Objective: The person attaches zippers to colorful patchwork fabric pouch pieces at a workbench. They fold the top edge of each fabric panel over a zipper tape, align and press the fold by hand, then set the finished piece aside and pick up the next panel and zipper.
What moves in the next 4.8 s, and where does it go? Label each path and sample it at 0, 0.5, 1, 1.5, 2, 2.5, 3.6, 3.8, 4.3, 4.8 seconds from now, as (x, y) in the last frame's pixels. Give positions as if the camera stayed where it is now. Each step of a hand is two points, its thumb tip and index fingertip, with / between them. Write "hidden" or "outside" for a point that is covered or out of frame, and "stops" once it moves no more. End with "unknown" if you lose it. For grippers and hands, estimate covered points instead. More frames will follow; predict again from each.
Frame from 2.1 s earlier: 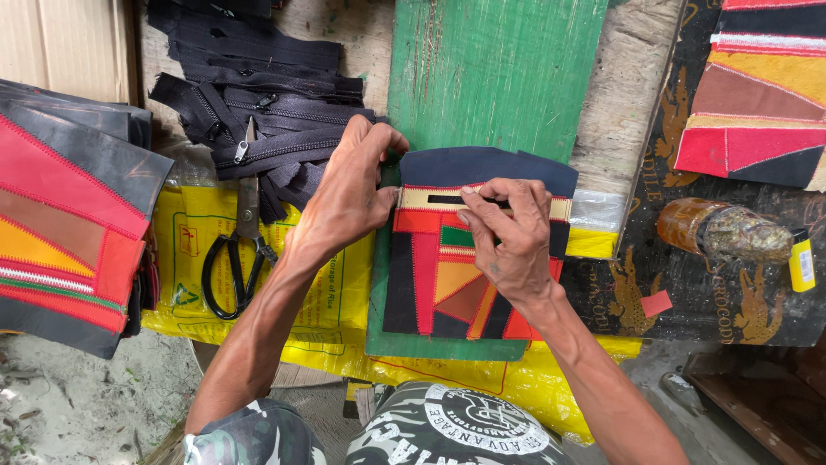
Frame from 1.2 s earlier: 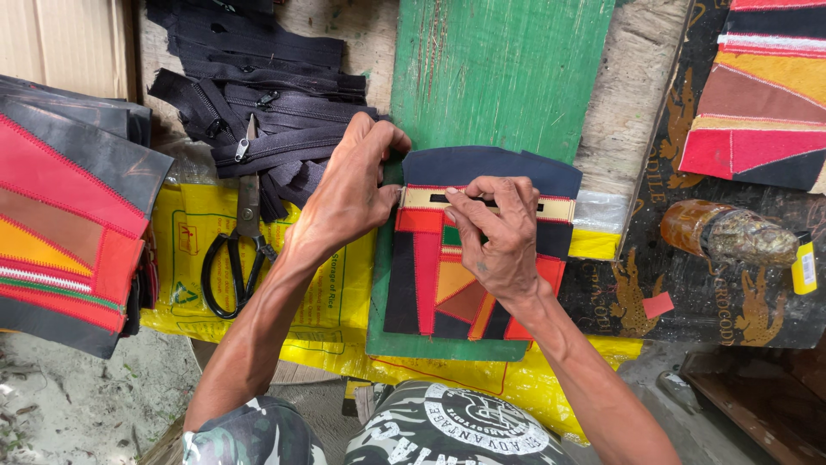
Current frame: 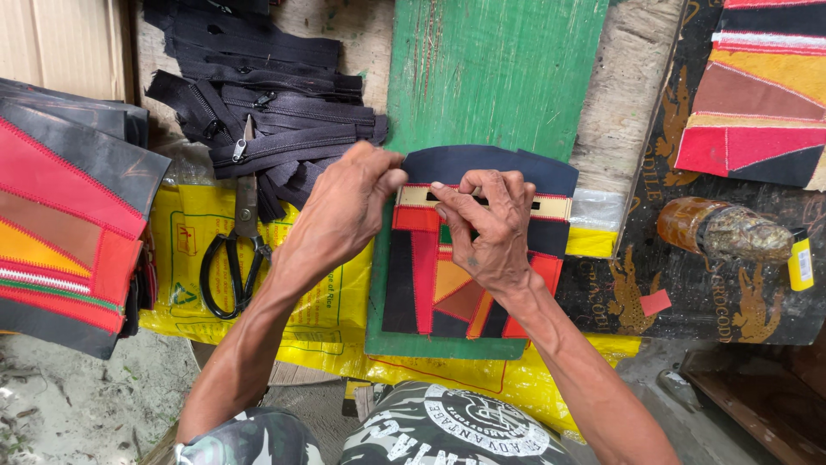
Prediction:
patchwork panel with navy top and orange stripe: (472, 251) (474, 251) (471, 251) (480, 251) (476, 247) (476, 248) (519, 118) (500, 119) stops
left hand: (404, 187)/(399, 162) (407, 193)/(393, 142) (426, 200)/(429, 192) (479, 211)/(496, 192) (453, 205)/(467, 194) (424, 199)/(421, 163) (373, 221)/(390, 195) (425, 252)/(436, 219) (490, 266)/(483, 202) (447, 238)/(428, 187)
right hand: (438, 207)/(433, 188) (438, 208)/(432, 188) (475, 204)/(467, 193) (519, 209)/(519, 192) (531, 211)/(535, 192) (537, 205)/(580, 157) (585, 230)/(572, 207) (556, 252)/(543, 221) (539, 248)/(538, 202) (553, 230)/(578, 191)

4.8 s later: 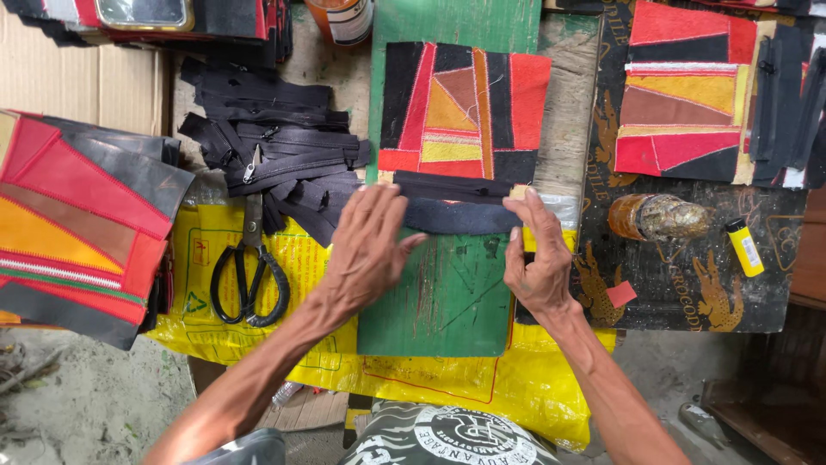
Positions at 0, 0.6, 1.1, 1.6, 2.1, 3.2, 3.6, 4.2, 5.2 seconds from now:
patchwork panel with navy top and orange stripe: (461, 136) (462, 132) (463, 134) (462, 134) (462, 133) (461, 135) (459, 137) (462, 150) (85, 233)
left hand: (427, 242)/(407, 199) (471, 249)/(457, 190) (431, 238)/(408, 184) (482, 253)/(470, 197) (491, 270)/(480, 213) (476, 249)/(459, 187) (448, 239)/(422, 182) (424, 221)/(413, 172) (86, 213)/(52, 220)
right hand: (517, 229)/(529, 189) (505, 222)/(506, 175) (514, 224)/(527, 179) (510, 230)/(502, 183) (515, 232)/(498, 194) (514, 233)/(500, 189) (525, 202)/(563, 153) (527, 217)/(501, 175) (724, 284)/(697, 308)

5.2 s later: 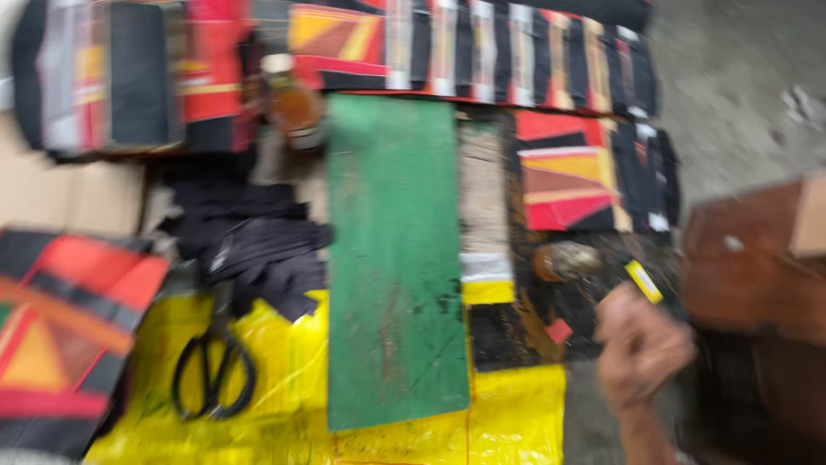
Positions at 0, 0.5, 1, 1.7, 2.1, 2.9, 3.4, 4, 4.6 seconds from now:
black zipper: (632, 173) (632, 173) (624, 170) (694, 145) (478, 242) (408, 258) (420, 258) (400, 257) (390, 259)
left hand: (54, 312)/(17, 324) (349, 286)/(331, 247) (384, 284)/(380, 251) (415, 277)/(418, 251) (457, 261)/(457, 237) (392, 261)/(388, 254) (402, 253)/(393, 248) (386, 242)/(376, 234) (307, 242)/(299, 272)
right hand: (614, 300)/(606, 325) (627, 142)/(628, 131) (616, 144)/(618, 133) (722, 148)/(754, 142) (478, 247)/(517, 208) (421, 259)/(425, 238) (434, 255)/(437, 248) (414, 258)/(412, 231) (573, 247)/(572, 261)

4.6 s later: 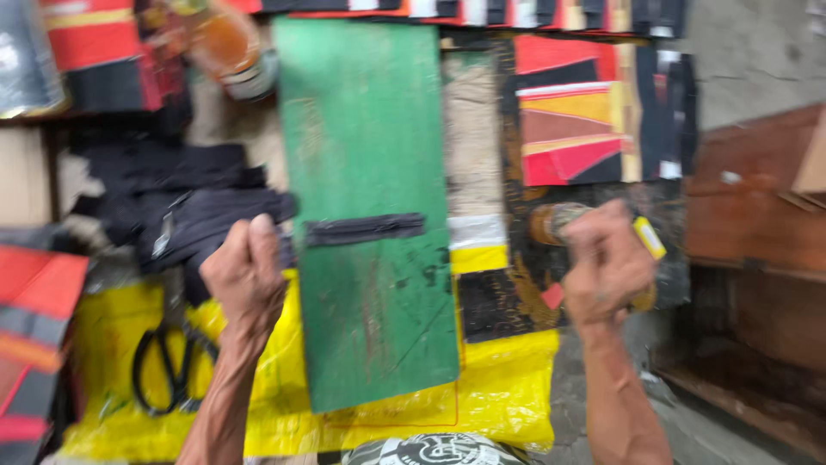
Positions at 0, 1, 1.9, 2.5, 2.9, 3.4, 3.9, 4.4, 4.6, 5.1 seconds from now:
patchwork panel with black top and white stripe: (583, 111) (588, 115) (388, 314) (380, 324) (377, 323) (379, 322) (377, 285) (375, 266) stops
left hand: (265, 218)/(260, 253) (331, 236)/(319, 202) (340, 315)/(340, 283) (325, 314)/(321, 301) (324, 314)/(320, 300) (324, 317)/(318, 306) (331, 287)/(315, 277) (330, 261)/(315, 249) stops
right hand: (581, 218)/(578, 232) (627, 150)/(704, 98) (538, 282)/(517, 218) (436, 288)/(448, 246) (442, 275)/(445, 246) (444, 275)/(446, 247) (440, 246)/(448, 221) (430, 220)/(442, 197) stops

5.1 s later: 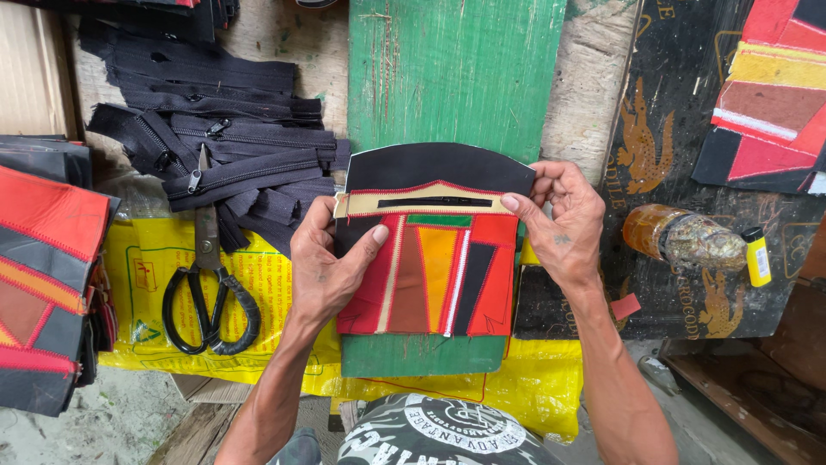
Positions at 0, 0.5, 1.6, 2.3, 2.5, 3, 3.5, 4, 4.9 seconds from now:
patchwork panel with black top and white stripe: (434, 243) (432, 242) (431, 243) (431, 243) (432, 243) (433, 243) (443, 243) (450, 248) (443, 241)
left hand: (383, 229)/(367, 212) (383, 229)/(367, 213) (381, 227)/(365, 212) (385, 224)/(367, 212) (386, 225)/(366, 214) (387, 225)/(368, 213) (386, 214)/(394, 203) (397, 195)/(395, 183) (368, 193)/(376, 169)
right hand: (505, 196)/(526, 172) (506, 195)/(525, 173) (501, 195)/(524, 169) (487, 208)/(493, 199) (484, 210)/(489, 199) (484, 210)/(486, 196) (498, 209)/(501, 193) (499, 209)/(494, 196) (477, 210)/(481, 193)

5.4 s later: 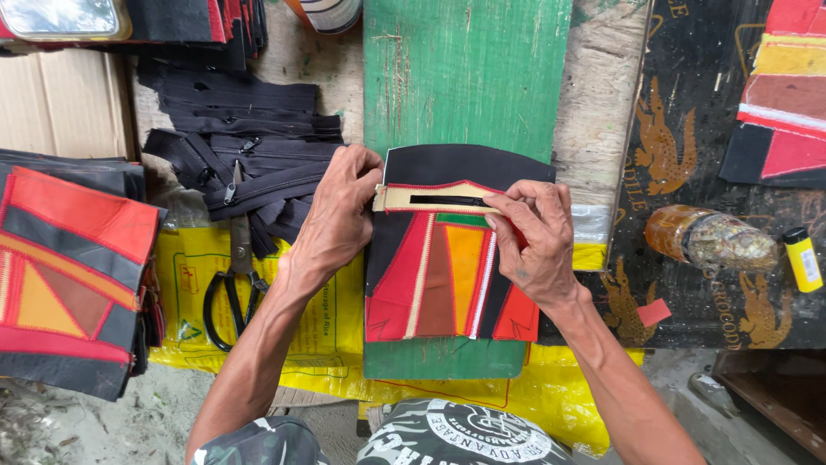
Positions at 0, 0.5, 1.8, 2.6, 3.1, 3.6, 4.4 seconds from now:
left hand: (366, 202)/(383, 183) (369, 185)/(376, 166) (370, 181)/(380, 152) (369, 182)/(382, 146) (369, 180)/(382, 144) (372, 182)/(383, 144) (395, 190)/(376, 145)
right hand: (491, 216)/(490, 196) (491, 219)/(479, 192) (469, 222)/(448, 194) (448, 215)/(428, 189) (442, 217)/(417, 189) (417, 206)/(412, 184) (420, 206)/(407, 185)

